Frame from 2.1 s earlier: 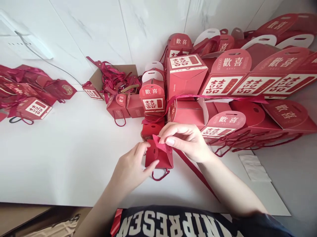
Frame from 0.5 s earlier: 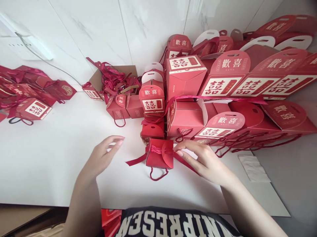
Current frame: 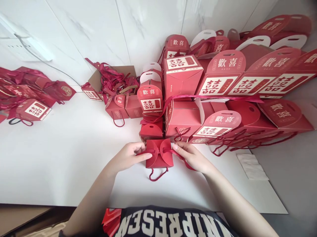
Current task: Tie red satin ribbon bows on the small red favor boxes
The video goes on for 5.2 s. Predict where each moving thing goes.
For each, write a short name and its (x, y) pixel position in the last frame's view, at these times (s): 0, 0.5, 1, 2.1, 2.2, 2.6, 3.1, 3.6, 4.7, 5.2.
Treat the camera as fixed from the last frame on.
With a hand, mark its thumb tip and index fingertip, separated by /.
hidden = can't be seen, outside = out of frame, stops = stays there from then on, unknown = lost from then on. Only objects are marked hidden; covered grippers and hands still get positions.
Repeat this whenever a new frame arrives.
small red favor box: (159, 154) (158, 154) (155, 157) (159, 177) (159, 174) (160, 173) (160, 173) (161, 160) (165, 162) (166, 165)
red satin ribbon: (159, 151) (158, 152) (154, 152) (162, 132) (162, 131) (163, 130) (165, 128) (169, 132) (186, 132) (181, 133)
left hand: (151, 153)/(144, 157) (143, 153)/(134, 160) (120, 146)/(110, 157) (165, 117)/(159, 116) (168, 117)/(161, 111) (169, 111)/(170, 106) (174, 108)/(171, 112) (163, 166)/(168, 147) (164, 164)/(163, 154) (166, 167)/(168, 160)
right hand: (173, 146)/(176, 155) (175, 147)/(182, 156) (193, 145)/(202, 153) (170, 122)/(172, 121) (169, 123)/(171, 122) (169, 122)/(171, 122) (176, 118)/(174, 118) (177, 124)/(181, 127) (197, 117)/(201, 120) (189, 119)/(194, 123)

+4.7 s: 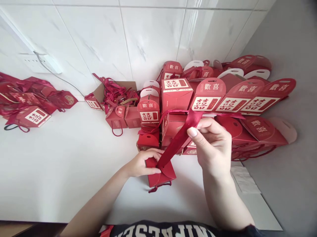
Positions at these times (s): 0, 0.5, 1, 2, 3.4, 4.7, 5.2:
red satin ribbon: (178, 141) (174, 140) (170, 139) (180, 145) (161, 156) (183, 162) (147, 175)
left hand: (161, 174)/(160, 164) (162, 177)/(165, 170) (163, 182)/(168, 172) (163, 173)/(166, 169) (165, 171)/(162, 173) (165, 165)/(168, 167) (166, 162)/(163, 168)
right hand: (188, 129)/(191, 132) (180, 131)/(185, 134) (175, 132)/(178, 135) (192, 139)/(192, 138) (168, 164)/(166, 165) (188, 165)/(199, 157) (126, 198)/(126, 198)

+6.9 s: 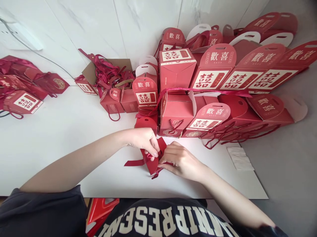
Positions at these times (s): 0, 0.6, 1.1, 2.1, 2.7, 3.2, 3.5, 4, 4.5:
small red favor box: (155, 158) (163, 157) (160, 153) (159, 151) stops
red satin ribbon: (151, 158) (164, 155) (162, 155) (159, 159) (170, 147) (167, 152) (167, 152) (162, 149) (158, 148)
left hand: (157, 157)/(159, 159) (155, 151)/(158, 154) (155, 150)/(157, 152) (155, 150)/(154, 155) (155, 149)/(155, 155) (155, 151)/(158, 151) (156, 152)/(159, 151) (157, 154)/(154, 147) (152, 146)/(143, 152)
right hand: (160, 166)/(162, 166) (162, 147)/(157, 147) (162, 148)/(158, 149) (162, 150)/(161, 142) (194, 153)/(191, 144) (166, 136)/(164, 141) (162, 139)/(160, 144) (164, 145)/(162, 142) (166, 144)/(163, 142)

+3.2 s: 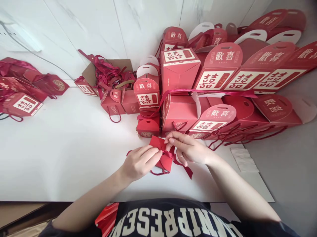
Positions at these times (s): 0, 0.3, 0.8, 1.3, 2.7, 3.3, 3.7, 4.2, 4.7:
red satin ribbon: (171, 155) (171, 155) (165, 152) (161, 151) (162, 154) (163, 152) (164, 152) (163, 148) (161, 151)
left hand: (157, 154)/(161, 154) (159, 155)/(162, 154) (160, 156)/(157, 150) (155, 149)/(145, 155) (152, 148)/(143, 154) (156, 152)/(145, 163) (156, 153)/(146, 160) (155, 155)/(147, 158) (148, 163)/(148, 163)
right hand: (169, 139)/(167, 144) (165, 142)/(163, 146) (168, 148)/(165, 145) (169, 147)/(166, 144) (175, 159)/(179, 161) (174, 156)/(177, 158) (176, 153)/(182, 154) (175, 141)/(174, 140) (174, 142)/(173, 142)

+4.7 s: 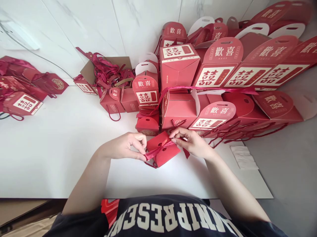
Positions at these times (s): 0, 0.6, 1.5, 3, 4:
red satin ribbon: (160, 149) (162, 145) (158, 145) (155, 147) (153, 150)
left hand: (147, 161)/(147, 161) (162, 150)/(162, 151) (163, 151)/(162, 147) (162, 148)/(157, 145) (160, 143)/(156, 145)
right hand: (173, 140)/(172, 140) (177, 139)/(175, 136) (166, 147)/(161, 148) (165, 142)/(164, 145) (166, 149)/(162, 151)

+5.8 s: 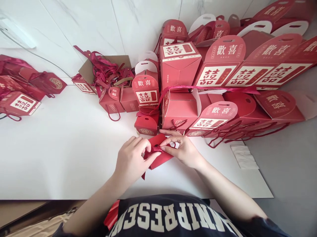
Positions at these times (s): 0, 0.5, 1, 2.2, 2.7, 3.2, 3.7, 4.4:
left hand: (155, 150)/(147, 154) (154, 149)/(152, 153) (145, 151)/(144, 156) (146, 146)/(152, 145) (149, 151)/(153, 150) (153, 153)/(151, 150) (157, 158)/(148, 158) (156, 152)/(144, 155)
right hand: (162, 147)/(160, 147) (162, 147)/(162, 149) (174, 142)/(174, 146) (166, 146)/(167, 151) (166, 145)/(169, 153) (167, 145)/(174, 154) (166, 144)/(172, 155) (167, 140)/(173, 153)

